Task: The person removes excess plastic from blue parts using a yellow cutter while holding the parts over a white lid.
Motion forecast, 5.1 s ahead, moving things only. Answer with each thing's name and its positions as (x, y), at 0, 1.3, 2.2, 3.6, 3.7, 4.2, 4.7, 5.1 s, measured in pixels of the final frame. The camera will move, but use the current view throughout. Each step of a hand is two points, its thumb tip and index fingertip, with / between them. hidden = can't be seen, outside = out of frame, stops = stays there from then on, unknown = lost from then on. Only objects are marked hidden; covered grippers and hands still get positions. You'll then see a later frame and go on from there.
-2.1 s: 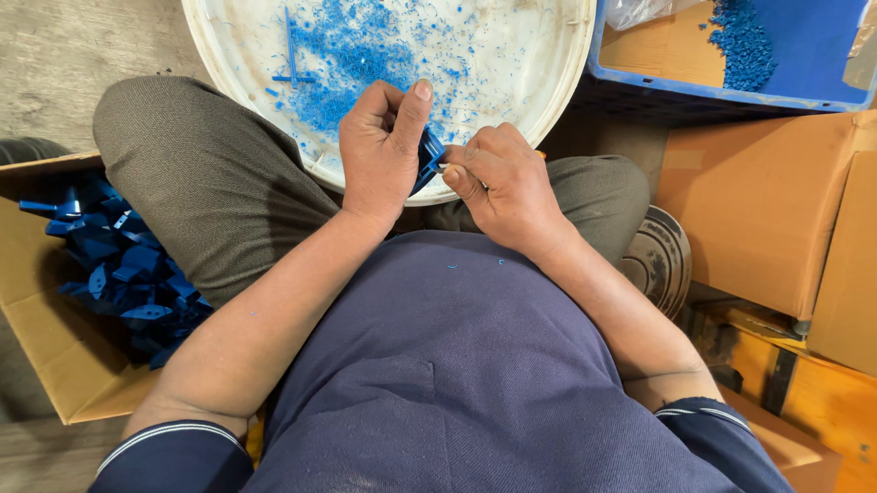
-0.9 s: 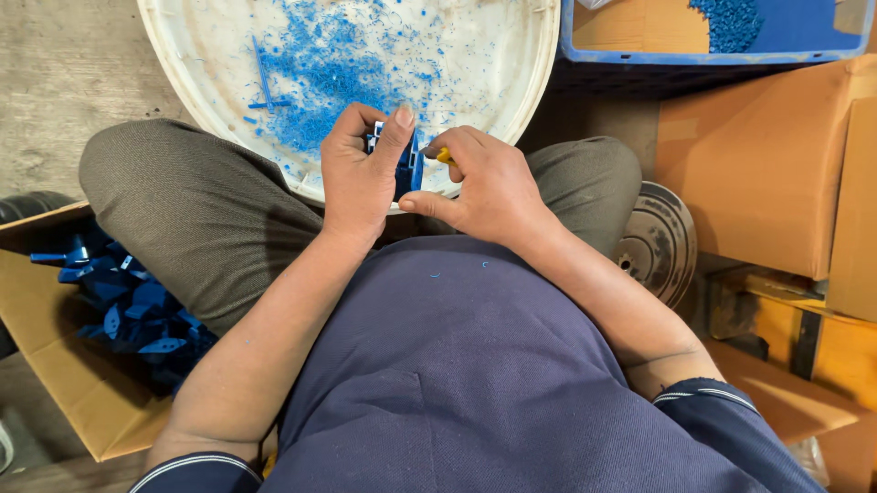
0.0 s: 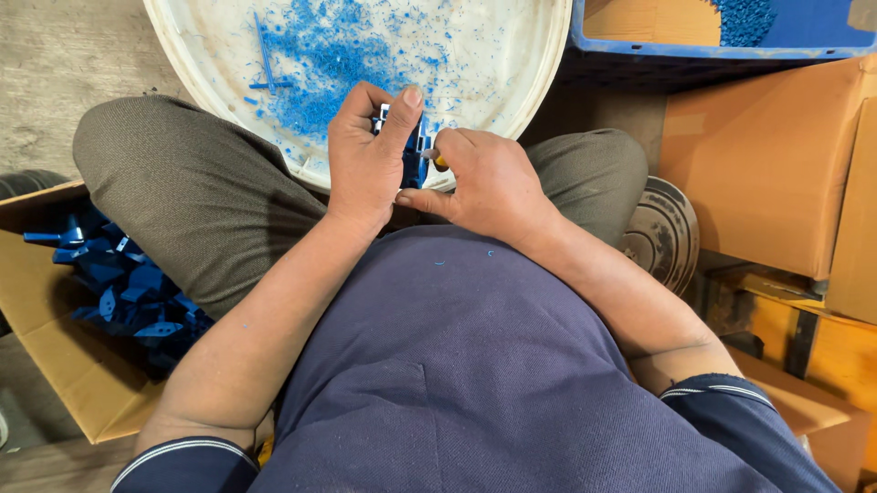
blue plastic housing part: (412, 151) (412, 146) (411, 131) (415, 153) (415, 153) (408, 146) stops
yellow cutter knife: (445, 162) (452, 165) (453, 149) (441, 141) (441, 144) (454, 151) stops
left hand: (412, 98)/(402, 123) (405, 86)/(399, 121) (388, 84)/(381, 104) (405, 94)/(403, 120) (402, 91)/(399, 117) (390, 83)/(392, 112) (391, 83)/(394, 114) (396, 85)/(396, 114)
right hand: (403, 205)/(443, 163) (405, 195)/(448, 168) (412, 157)/(448, 157) (435, 131)/(447, 130) (435, 140)/(447, 139) (413, 187)/(435, 147) (407, 184)/(438, 153) (405, 191)/(437, 159)

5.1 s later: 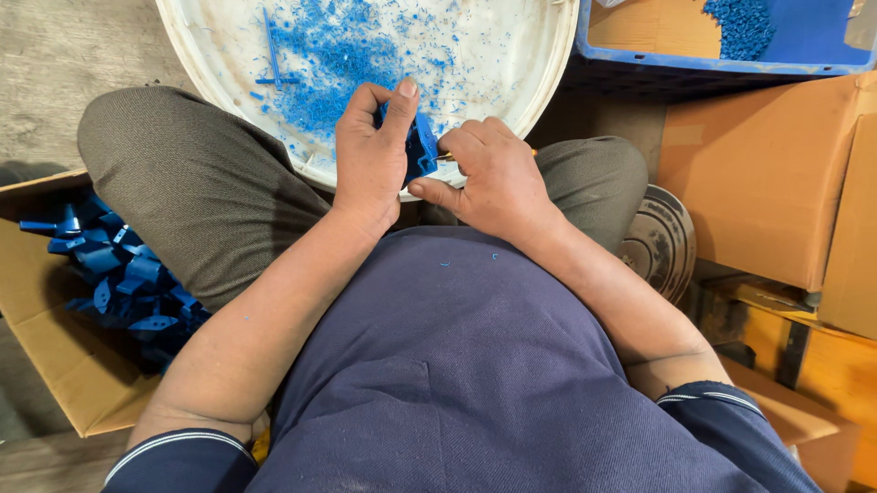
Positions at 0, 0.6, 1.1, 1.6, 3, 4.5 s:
blue plastic housing part: (419, 145) (419, 137) (424, 139) (423, 138) (419, 129) (435, 28)
yellow cutter knife: (459, 155) (472, 153) (475, 160) (489, 166) (496, 139) (484, 89)
left hand: (410, 86)/(408, 114) (398, 88)/(409, 102) (385, 84)/(412, 109) (390, 79)/(407, 120) (391, 68)/(406, 88) outside
right hand: (415, 189)/(447, 159) (427, 174)/(464, 161) (421, 185)/(456, 158) (424, 181)/(461, 169) (483, 147)/(478, 118) (490, 94)/(460, 81)

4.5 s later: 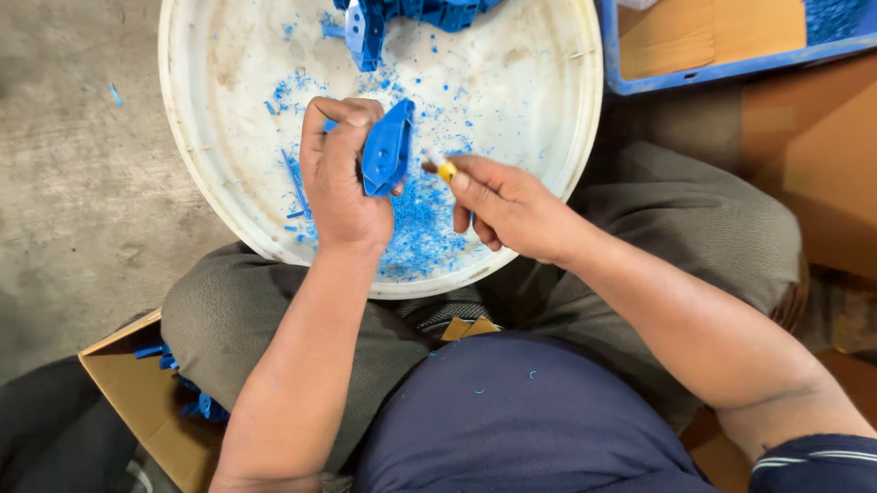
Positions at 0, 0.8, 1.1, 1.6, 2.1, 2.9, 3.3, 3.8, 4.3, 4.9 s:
blue plastic housing part: (385, 148) (411, 167) (408, 168) (411, 173) (405, 168) (409, 168) (413, 172) (412, 174) (410, 174) (418, 169)
yellow cutter knife: (455, 178) (449, 197) (444, 217) (449, 204) (461, 204) (449, 209) (452, 211) (452, 212) (460, 202) (454, 209)
left hand: (354, 125)/(358, 131) (390, 140)/(381, 142) (387, 136)/(379, 142) (389, 141)/(381, 145) (382, 139)/(378, 141) (381, 141)/(380, 142) (385, 142)/(381, 145) (383, 144)/(382, 147) (382, 142)/(381, 146) (395, 132)/(391, 133)
right hand: (459, 183)/(433, 173) (453, 211)/(451, 198) (445, 224)/(439, 228) (448, 219)/(440, 203) (459, 219)/(449, 197) (460, 224)/(445, 194) (461, 226)/(447, 196) (463, 225)/(450, 197) (460, 216)/(458, 198) (455, 226)/(444, 195)

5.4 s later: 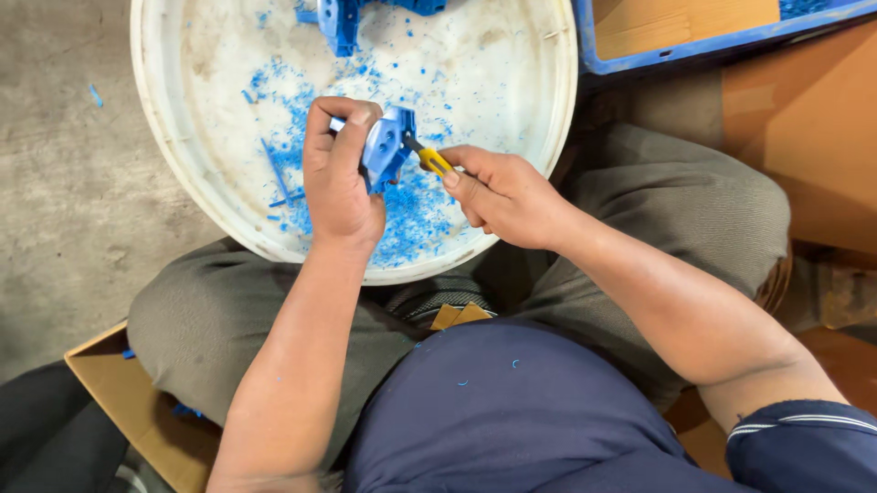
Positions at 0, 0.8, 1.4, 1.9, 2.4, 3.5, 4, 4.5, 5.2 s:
blue plastic housing part: (386, 147) (389, 160) (397, 158) (395, 158) (398, 156) (381, 146) (416, 154) (389, 141) (413, 172)
yellow cutter knife: (445, 168) (436, 185) (445, 194) (442, 177) (442, 185) (465, 161) (474, 173) (471, 138) (457, 179)
left hand: (363, 112)/(358, 111) (369, 133)/(357, 146) (376, 133)/(367, 143) (371, 133)/(364, 143) (374, 130)/(369, 145) (357, 110)/(353, 137) (426, 155)/(418, 112) (446, 171)/(399, 106) (444, 214)/(433, 152)
right hand: (446, 177)/(428, 165) (435, 199)/(433, 200) (439, 205)/(434, 193) (441, 191)/(435, 171) (442, 196)/(439, 179) (459, 179)/(469, 171) (454, 153)/(453, 175) (467, 140)/(454, 126) (449, 191)/(452, 171)

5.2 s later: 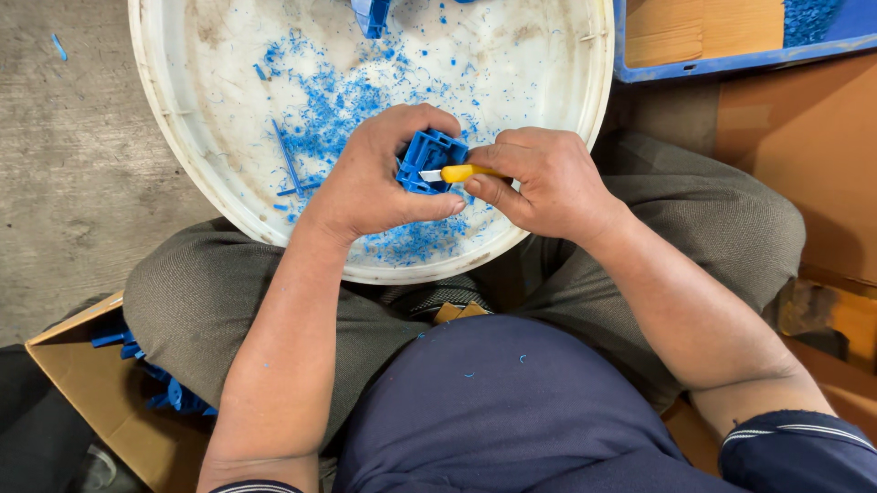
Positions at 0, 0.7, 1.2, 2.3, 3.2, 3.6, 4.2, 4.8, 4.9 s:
blue plastic housing part: (430, 162) (430, 148) (428, 137) (417, 134) (420, 143) stops
yellow cutter knife: (474, 173) (468, 161) (471, 152) (482, 153) (477, 145) (472, 148) (469, 148) stops
left hand: (459, 208)/(452, 142) (479, 186)/(456, 132) (482, 177)/(449, 125) (478, 179)/(437, 110) (457, 160)/(429, 105) (447, 161)/(434, 114) (459, 167)/(435, 119) (481, 162)/(431, 110) (482, 165)/(428, 108)
right hand: (466, 185)/(468, 164) (477, 173)/(470, 150) (477, 167)/(471, 144) (476, 163)/(476, 148) (478, 147)/(477, 144) (470, 148)/(479, 151) (465, 154)/(462, 136) (476, 144)/(472, 149) (474, 144)/(471, 157)

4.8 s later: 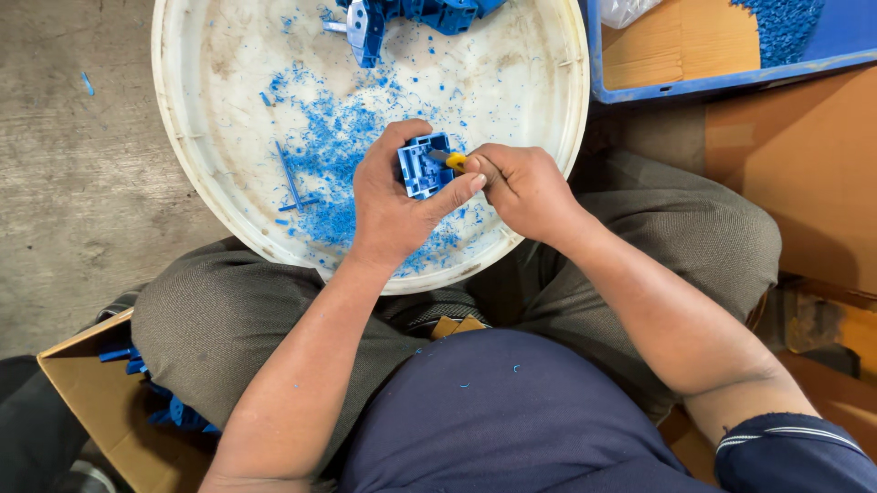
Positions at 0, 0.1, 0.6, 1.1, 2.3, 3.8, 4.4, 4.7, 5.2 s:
yellow cutter knife: (463, 164) (465, 167) (460, 171) (459, 161) (468, 161) (462, 182) stops
left hand: (479, 182)/(433, 136) (480, 184)/(430, 133) (487, 188)/(440, 143) (478, 171)/(434, 134) (478, 189)/(438, 133) (464, 202)/(446, 150) (458, 209)/(445, 155) (463, 213)/(449, 156) (464, 218)/(450, 158)
right hand: (474, 166)/(471, 171) (473, 166)/(471, 179) (471, 176)/(466, 174) (463, 162)/(459, 180) (477, 174)/(463, 142) (463, 188)/(461, 181) (466, 194)/(465, 166) stops

